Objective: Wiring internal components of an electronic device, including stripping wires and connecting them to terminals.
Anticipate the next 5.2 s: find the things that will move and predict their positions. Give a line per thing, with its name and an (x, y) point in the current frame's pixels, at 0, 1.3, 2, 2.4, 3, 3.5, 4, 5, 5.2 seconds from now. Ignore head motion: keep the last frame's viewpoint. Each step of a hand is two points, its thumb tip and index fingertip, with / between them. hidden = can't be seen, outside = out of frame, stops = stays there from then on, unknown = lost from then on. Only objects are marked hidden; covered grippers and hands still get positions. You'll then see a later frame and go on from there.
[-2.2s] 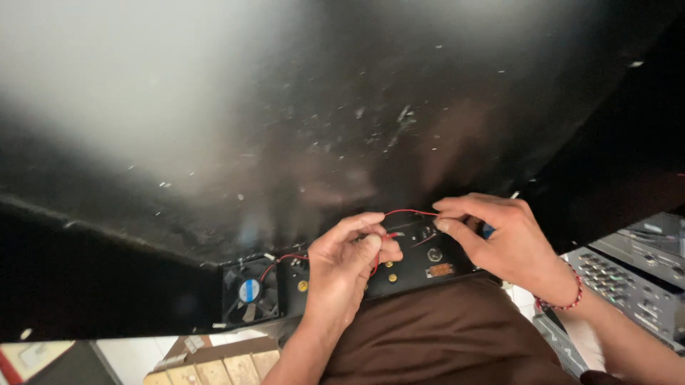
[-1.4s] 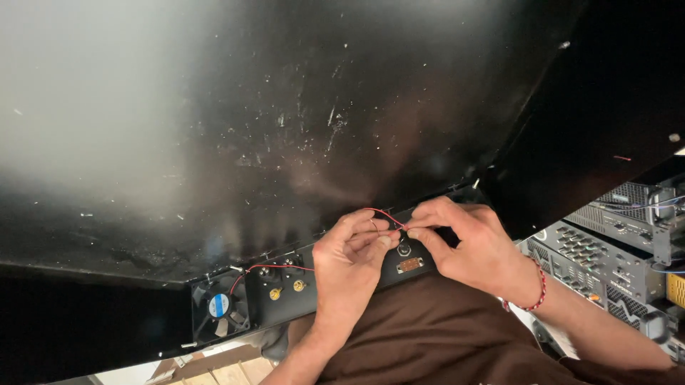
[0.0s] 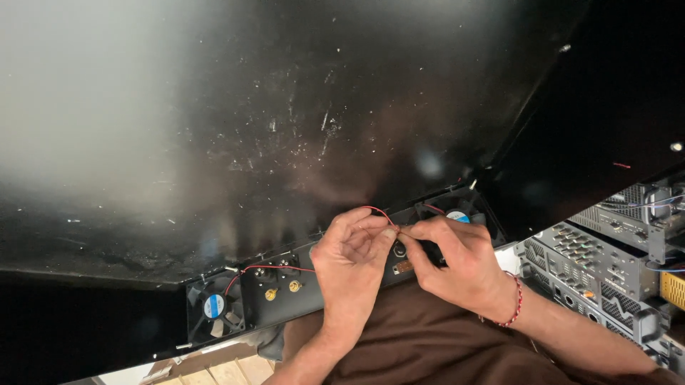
thin red and black fan wires: (372, 207) (379, 209) (377, 214) (370, 210) (378, 210) (363, 212) (365, 213) (358, 215) (357, 213)
left hand: (390, 231)/(376, 215) (391, 230)/(381, 215) (386, 237)/(376, 217) (382, 236)/(373, 214) (388, 239)/(384, 215) (381, 241)/(381, 232) (378, 240)/(373, 229) (376, 234)/(368, 226) (379, 234)/(369, 228)
right hand: (406, 233)/(414, 233) (416, 227)/(401, 221) (403, 234)/(394, 235) (409, 238)/(397, 233) (397, 242)/(390, 240) (411, 228)/(401, 219) (401, 236)/(396, 235) (408, 235)/(399, 240) (409, 232)/(397, 242)

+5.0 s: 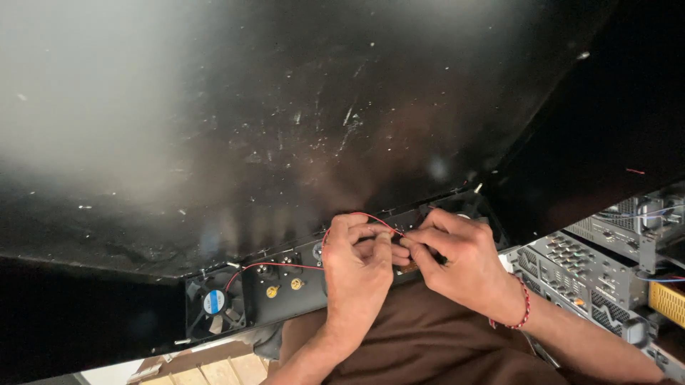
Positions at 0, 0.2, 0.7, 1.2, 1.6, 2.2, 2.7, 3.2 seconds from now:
thin red and black fan wires: (366, 214) (365, 211) (371, 209) (371, 211) (367, 220) (366, 215) (373, 213) (380, 217)
left hand: (383, 233)/(375, 225) (387, 233)/(377, 227) (397, 236)/(380, 227) (398, 237)/(381, 229) (387, 248)/(378, 231) (387, 244)/(382, 232) (397, 235)/(386, 224) (395, 233)/(382, 219)

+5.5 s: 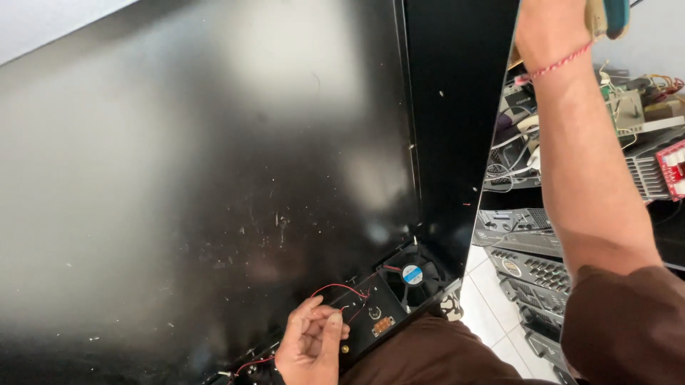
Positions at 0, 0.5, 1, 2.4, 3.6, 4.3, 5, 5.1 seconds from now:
thin red and black fan wires: (332, 284) (336, 282) (325, 289) (283, 315) (295, 305) (298, 303) stops
scissors with black and orange handles: hidden hidden hidden (346, 346) (330, 323) (333, 320) (393, 266) (416, 274)
left hand: (334, 315)/(323, 300) (338, 309)/(327, 295) (329, 312)/(322, 299) (278, 331)/(262, 324) (296, 332)/(276, 322) (296, 333)/(280, 322) (306, 336)/(290, 321) (303, 334)/(288, 320)

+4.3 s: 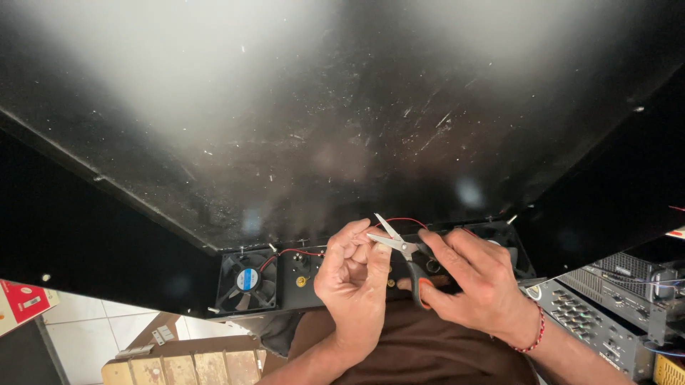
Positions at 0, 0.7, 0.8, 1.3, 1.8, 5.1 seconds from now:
scissors with black and orange handles: (412, 252) (505, 231) (534, 251) (450, 268) (442, 269) hidden
left hand: (382, 246)/(369, 228) (384, 254)/(375, 232) (381, 250)/(370, 230) (397, 253)/(381, 214) (408, 262)/(392, 238) (413, 256)/(419, 243)
right hand: (410, 269)/(424, 235) (475, 250)/(482, 228) (509, 267)/(506, 241) (429, 299)/(448, 248) (445, 293)/(456, 254) (561, 358)/(594, 372)

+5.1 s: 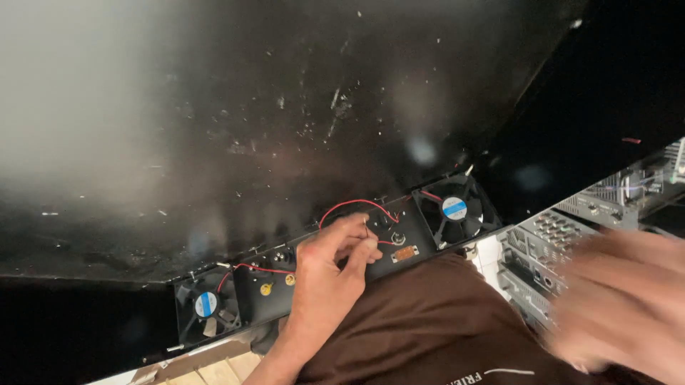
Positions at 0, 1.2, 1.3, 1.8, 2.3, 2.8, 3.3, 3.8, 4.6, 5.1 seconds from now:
thin red and black fan wires: (353, 201) (363, 197) (361, 200) (362, 199) (352, 202) (357, 197) (357, 199) (354, 200) (359, 187) (357, 185)
left hand: (370, 240)/(373, 225) (374, 226)/(361, 205) (375, 225)/(363, 207) (375, 227)/(365, 206) (387, 229)/(377, 213) (391, 219)/(377, 208) (387, 228)/(378, 205) (389, 228)/(389, 202) (388, 212)/(384, 189) (384, 217)/(379, 188)
right hand: (532, 327)/(568, 331) (405, 228)/(392, 215) (405, 225)/(387, 215) (404, 221)/(398, 225) (403, 226)/(398, 229) (403, 221)/(402, 223) (406, 217)/(404, 222) (407, 219)/(403, 220) (408, 209)/(399, 214) (407, 218)/(403, 222)

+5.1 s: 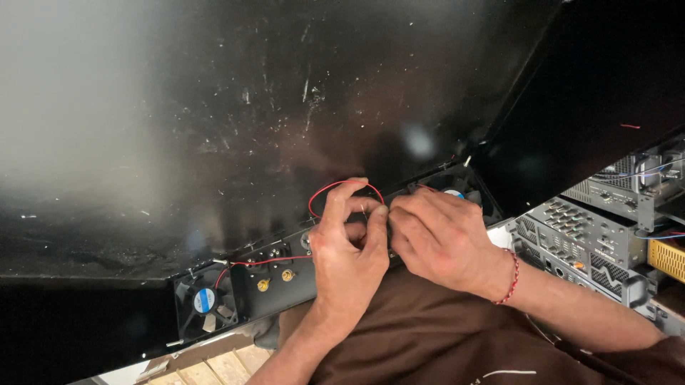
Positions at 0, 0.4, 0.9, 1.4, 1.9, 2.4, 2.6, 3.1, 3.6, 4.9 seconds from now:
thin red and black fan wires: (345, 181) (345, 183) (343, 181) (346, 180) (348, 190) (350, 191) (350, 192) (352, 192) (350, 191) (363, 195)
left hand: (374, 213)/(368, 184) (374, 210)/(369, 185) (370, 209)/(367, 186) (380, 214)/(370, 185) (377, 218)/(359, 199) (379, 218)/(362, 201) stops
right hand: (395, 214)/(392, 218) (397, 207)/(392, 217) (394, 213)/(382, 216) (398, 212)/(386, 214) (401, 224)/(386, 230) (402, 202)/(386, 212) (400, 203)/(387, 211) (399, 213)/(389, 217) (394, 216)/(403, 223) (401, 207)/(388, 214)

